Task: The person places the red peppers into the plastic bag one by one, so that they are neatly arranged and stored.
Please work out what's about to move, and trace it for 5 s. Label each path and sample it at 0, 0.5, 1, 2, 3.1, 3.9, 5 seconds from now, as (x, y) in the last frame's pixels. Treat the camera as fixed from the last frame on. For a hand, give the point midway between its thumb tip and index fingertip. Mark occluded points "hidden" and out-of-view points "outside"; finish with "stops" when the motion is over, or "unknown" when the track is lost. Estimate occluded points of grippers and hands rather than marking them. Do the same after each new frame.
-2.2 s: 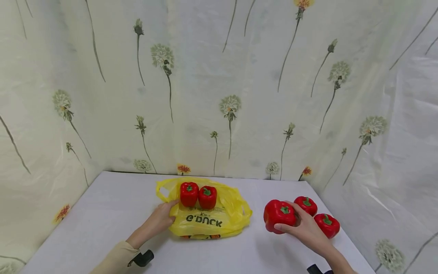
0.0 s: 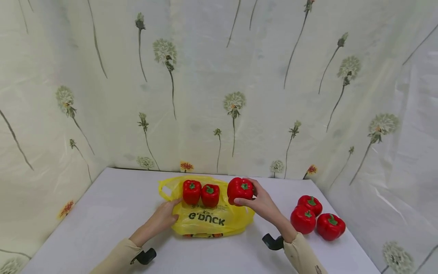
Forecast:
red bell pepper: (240, 191) (236, 195) (234, 198) (232, 200) stops
right hand: (247, 188) (243, 191) (242, 193) (241, 196) (243, 194) (246, 191) (257, 200)

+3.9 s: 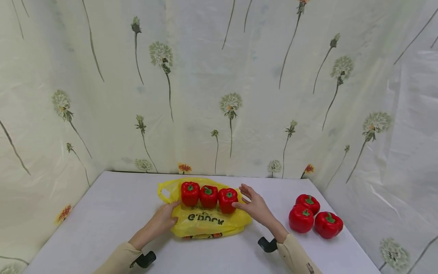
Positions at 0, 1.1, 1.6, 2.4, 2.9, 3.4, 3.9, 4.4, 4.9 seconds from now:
right hand: (244, 191) (255, 199) (266, 205) (290, 203) (312, 200) (323, 200) (336, 202) (342, 207) (336, 213)

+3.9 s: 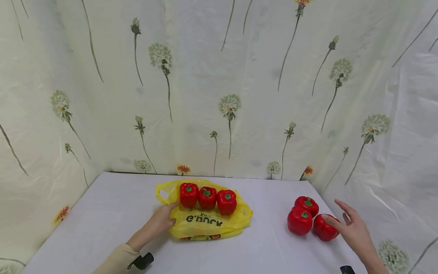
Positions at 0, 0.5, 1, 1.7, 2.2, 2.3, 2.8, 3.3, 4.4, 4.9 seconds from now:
red bell pepper: (325, 228) (325, 228) (325, 228) (328, 228) (329, 228) (329, 228) (329, 227) (330, 226) (323, 214) (311, 210)
right hand: (335, 204) (341, 209) (335, 215) (332, 219) (334, 221) (334, 221) (334, 220) (336, 218) (329, 204) (317, 201)

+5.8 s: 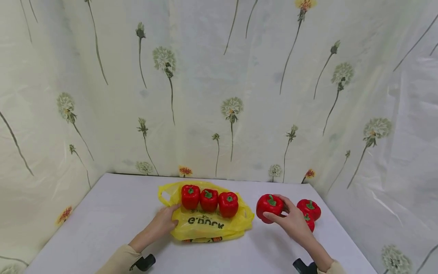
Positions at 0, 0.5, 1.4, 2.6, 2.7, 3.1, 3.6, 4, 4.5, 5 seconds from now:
red bell pepper: (229, 204) (229, 204) (229, 204) (229, 204) (229, 204) (229, 204) (229, 204) (229, 204) (229, 204) (228, 217)
red bell pepper: (270, 209) (248, 208) (209, 209) (188, 219) stops
right hand: (277, 201) (254, 200) (218, 203) (196, 212) (196, 213) (197, 214) (198, 212) (197, 216) (214, 222) (231, 214)

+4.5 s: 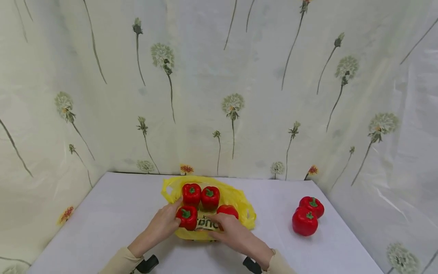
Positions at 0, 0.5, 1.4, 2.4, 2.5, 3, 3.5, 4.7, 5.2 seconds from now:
red bell pepper: (228, 212) (228, 219) (228, 211) (230, 200) stops
right hand: (216, 221) (232, 213) (238, 207) (245, 194) (245, 193) (248, 191) (254, 196) (310, 210) (318, 213)

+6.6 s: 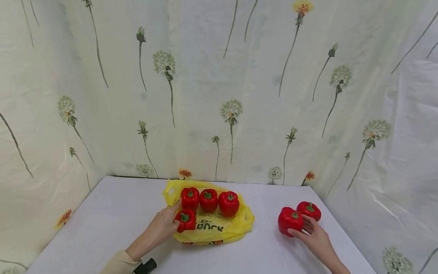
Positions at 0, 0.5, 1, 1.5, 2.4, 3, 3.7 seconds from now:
red bell pepper: (290, 221) (276, 214) (258, 209) (243, 206) (212, 215) (207, 221) (207, 221)
right hand: (301, 218) (287, 212) (269, 205) (253, 201) (224, 209) (217, 216) (219, 216)

